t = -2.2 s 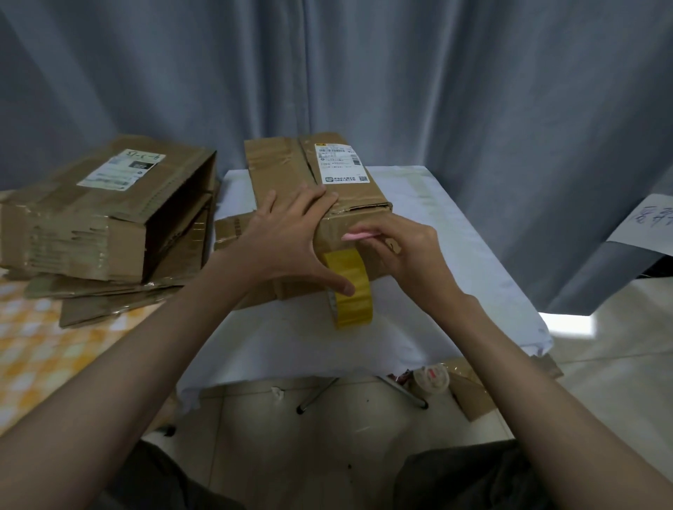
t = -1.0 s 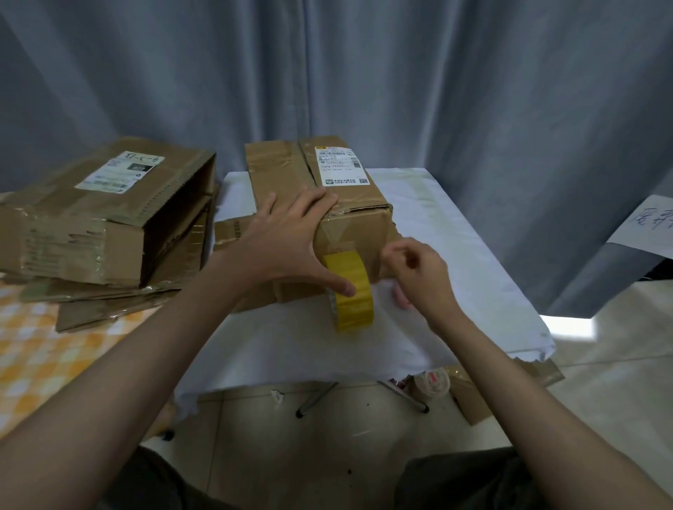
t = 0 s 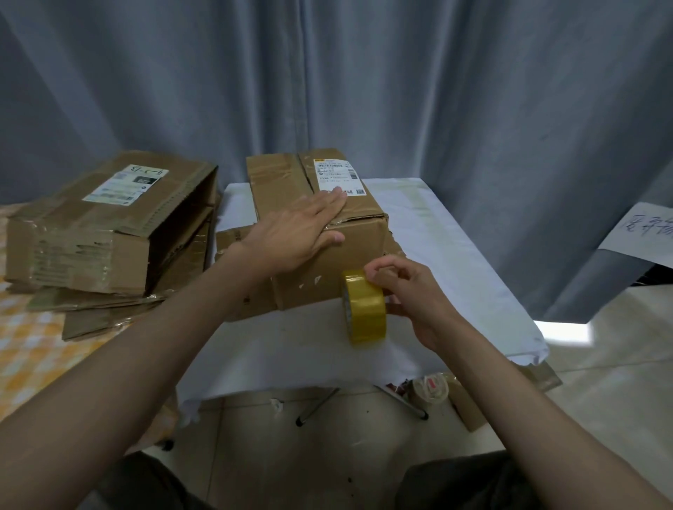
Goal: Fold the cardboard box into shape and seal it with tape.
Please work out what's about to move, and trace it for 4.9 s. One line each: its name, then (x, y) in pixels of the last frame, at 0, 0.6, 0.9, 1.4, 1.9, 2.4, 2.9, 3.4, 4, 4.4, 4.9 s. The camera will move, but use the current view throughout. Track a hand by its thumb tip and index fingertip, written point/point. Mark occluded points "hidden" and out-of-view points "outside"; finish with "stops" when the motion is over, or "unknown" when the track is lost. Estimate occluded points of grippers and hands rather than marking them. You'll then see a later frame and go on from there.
brown cardboard box with shipping labels: (313, 225) (317, 218) (317, 218) (317, 218) (317, 224) (312, 224) (318, 226) (314, 221) (312, 253) (312, 257) (316, 258)
yellow packing tape roll: (364, 307) (373, 322) (375, 315) (394, 309) (459, 297) (447, 290) (447, 290) (447, 290) (447, 290) (451, 301) (496, 272)
left hand: (345, 233)/(345, 189) (364, 283)/(368, 280) (361, 272)/(365, 277) (373, 261)/(372, 256) (326, 238)/(320, 196) (311, 192)/(317, 194) (325, 184)/(316, 159) (302, 144)/(280, 150) (275, 189)/(233, 217) (276, 193)/(259, 187) (438, 229)/(445, 216)
right hand: (368, 273)/(364, 271) (375, 285)/(373, 280) (370, 297)/(379, 268) (389, 283)/(394, 278) (436, 305)/(431, 284) (325, 224)/(324, 211) (326, 227)/(328, 216) (369, 213)/(361, 190) (380, 197)/(383, 185) (424, 287)/(434, 273) (481, 300)/(483, 287)

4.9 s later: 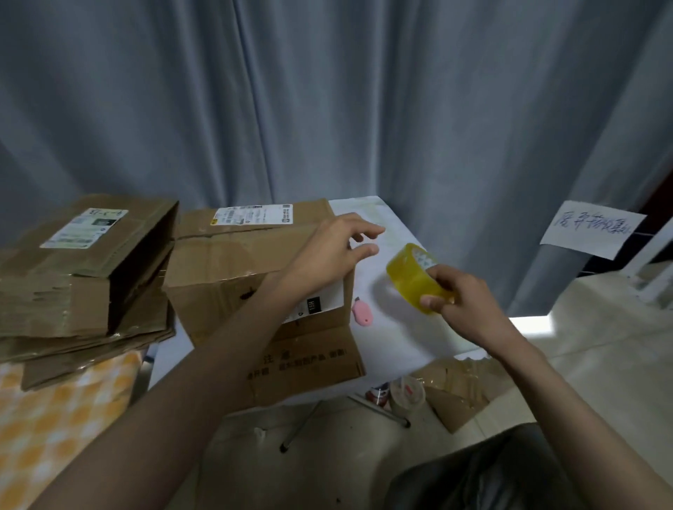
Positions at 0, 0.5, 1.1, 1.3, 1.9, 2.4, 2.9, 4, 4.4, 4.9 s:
brown cardboard box with shipping labels: (261, 279) (261, 279) (261, 279) (261, 279) (261, 279) (272, 282) (274, 277) (266, 279) (267, 275) (262, 273)
yellow packing tape roll: (419, 278) (438, 279) (402, 294) (412, 324) (384, 298) (374, 303) (383, 294) (361, 313) (363, 307) (358, 305)
small pink box cutter: (362, 312) (362, 312) hidden hidden hidden hidden hidden hidden (377, 306) (393, 294)
left hand: (376, 244)/(383, 231) (401, 238)/(404, 237) (344, 217)/(345, 219) (300, 160)/(308, 161) (324, 181)/(330, 182) (322, 194)/(327, 196) (339, 201)/(332, 213) (365, 280)/(343, 233) (367, 294)/(341, 229) (363, 309)/(340, 228)
right hand: (424, 303)/(425, 291) (430, 289)/(427, 283) (395, 270)/(392, 294) (394, 274)/(386, 303) (375, 264)/(364, 279) (366, 272)/(354, 285) (365, 280)/(357, 290) (378, 291)/(361, 294) (368, 309)/(371, 304) (408, 292)/(399, 289)

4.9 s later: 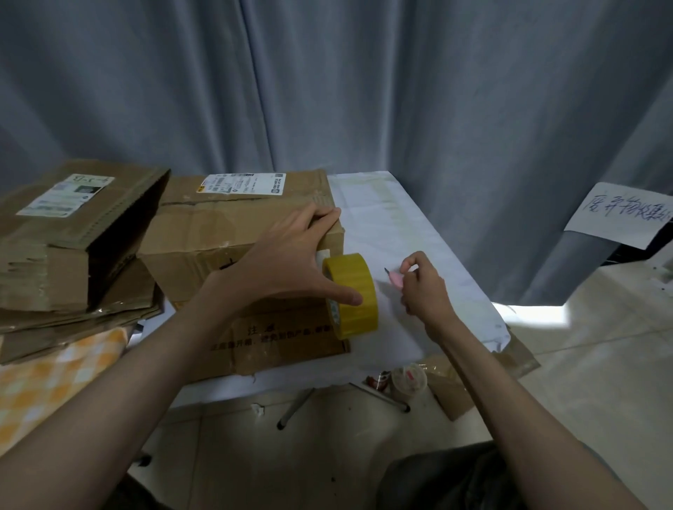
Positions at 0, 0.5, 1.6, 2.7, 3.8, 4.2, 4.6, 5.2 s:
brown cardboard box with shipping labels: (244, 252) (243, 251) (241, 248) (241, 252) (248, 240) stops
yellow packing tape roll: (350, 295) (346, 295) (339, 292) (353, 318) (379, 292) (403, 305) (422, 282) (393, 236)
small pink box cutter: (397, 279) (397, 243) (369, 239) (399, 285) stops
left hand: (360, 297)/(341, 203) (362, 298)/(341, 204) (357, 296)/(342, 204) (352, 228)/(339, 211) (380, 282)/(372, 263) (375, 255)/(377, 263) (371, 237)/(375, 235) (347, 236)/(331, 197)
right hand: (415, 277)/(404, 274) (401, 232)/(387, 235) (356, 245)/(357, 237) (364, 300)/(364, 277) (372, 305)/(386, 259) (385, 287)/(396, 257) (409, 265)/(417, 259) (378, 249)/(371, 232)

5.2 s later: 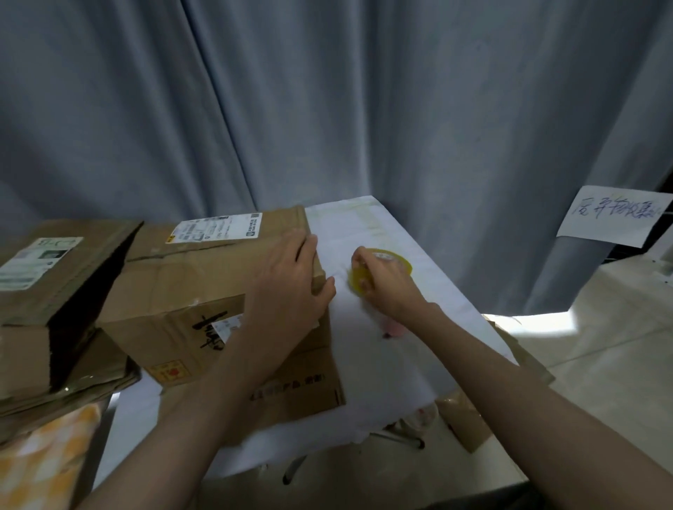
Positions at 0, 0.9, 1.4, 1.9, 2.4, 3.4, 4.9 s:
brown cardboard box with shipping labels: (219, 300) (198, 313) (199, 312) (206, 306) (202, 310) (199, 309) (221, 307)
yellow packing tape roll: (379, 273) (356, 278) (356, 278) (356, 278) (356, 278) (356, 278) (371, 271)
left hand: (329, 279)/(309, 239) (320, 295)/(301, 261) (324, 282)/(308, 263) (309, 284)/(304, 262) (313, 302)/(304, 262) (320, 289)/(310, 301) (174, 337)/(150, 285)
right hand: (366, 283)/(357, 267) (291, 215)/(287, 216) (302, 215)/(301, 215) (307, 225)/(298, 218) (315, 237)/(311, 221) (293, 227)/(302, 212) (382, 284)/(376, 272)

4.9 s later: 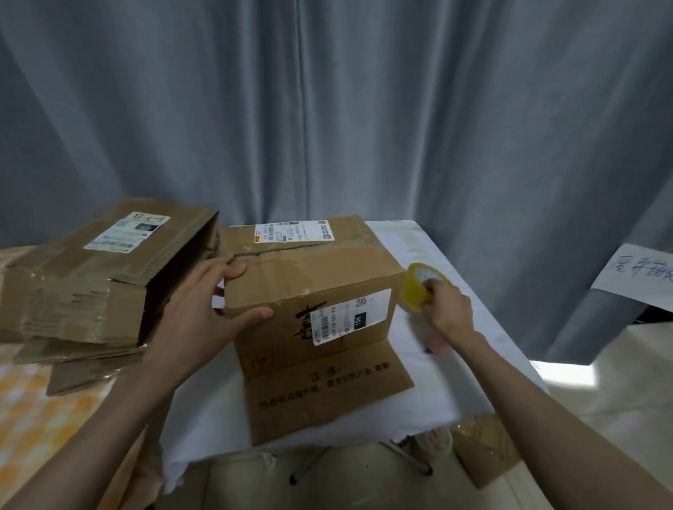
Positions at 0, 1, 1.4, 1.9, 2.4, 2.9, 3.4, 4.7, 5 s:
brown cardboard box with shipping labels: (313, 294) (309, 331) (309, 331) (309, 331) (309, 331) (315, 293) (329, 286) (335, 274) (334, 272)
yellow packing tape roll: (425, 288) (418, 278) (374, 315) (340, 369) (326, 366) (306, 353) stops
small pink box cutter: (437, 344) (437, 344) (437, 344) (437, 344) (437, 344) (437, 344) (437, 344) (320, 287) (313, 295)
left hand: (269, 313)/(245, 267) (382, 232)/(385, 226) (308, 220)/(304, 233) (219, 208)/(220, 214) (238, 233)/(241, 239) (281, 262)/(285, 270) (289, 272)/(282, 246) (274, 269)/(268, 251) (299, 334)/(283, 363)
right hand: (429, 302)/(423, 291) (418, 273)/(398, 253) (379, 243)/(358, 271) (329, 320)/(329, 331) (311, 324)/(326, 339) (298, 319)/(304, 327) (291, 314)/(295, 325) (318, 293)/(316, 282) (311, 294)/(304, 291)

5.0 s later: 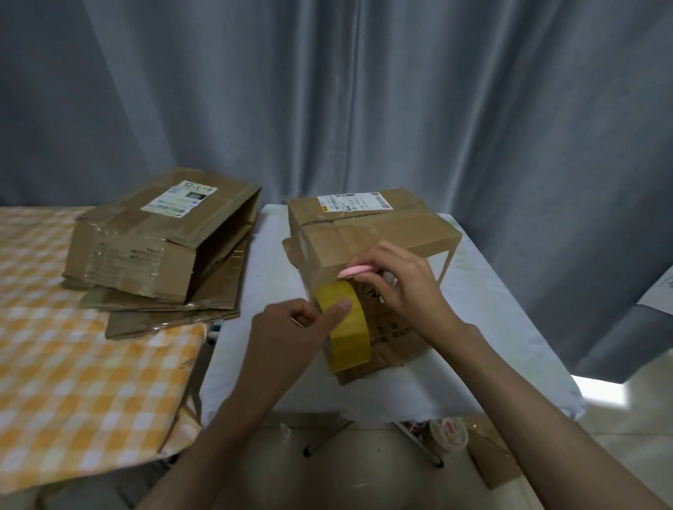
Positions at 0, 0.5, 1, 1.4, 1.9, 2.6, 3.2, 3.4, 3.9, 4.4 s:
yellow packing tape roll: (343, 325) (343, 324) (345, 323) (338, 327) (346, 347) (396, 368) (388, 373) (389, 374) (408, 362) (456, 342)
left hand: (344, 304)/(324, 332) (347, 307)/(331, 325) (349, 305)/(334, 325) (349, 311)/(326, 326) (351, 315)/(327, 320) (406, 333)/(401, 319) (385, 338)/(383, 340) (385, 340)/(382, 342) (403, 323)/(393, 327) (450, 299)/(446, 304)
right hand: (354, 270)/(347, 267) (362, 273)/(355, 266) (423, 334)/(435, 336) (340, 279)/(337, 285) (350, 304)/(345, 301) (410, 332)/(406, 327) (399, 361)/(407, 335) (401, 363)/(405, 334) (416, 352)/(419, 317) (476, 328)/(481, 314)

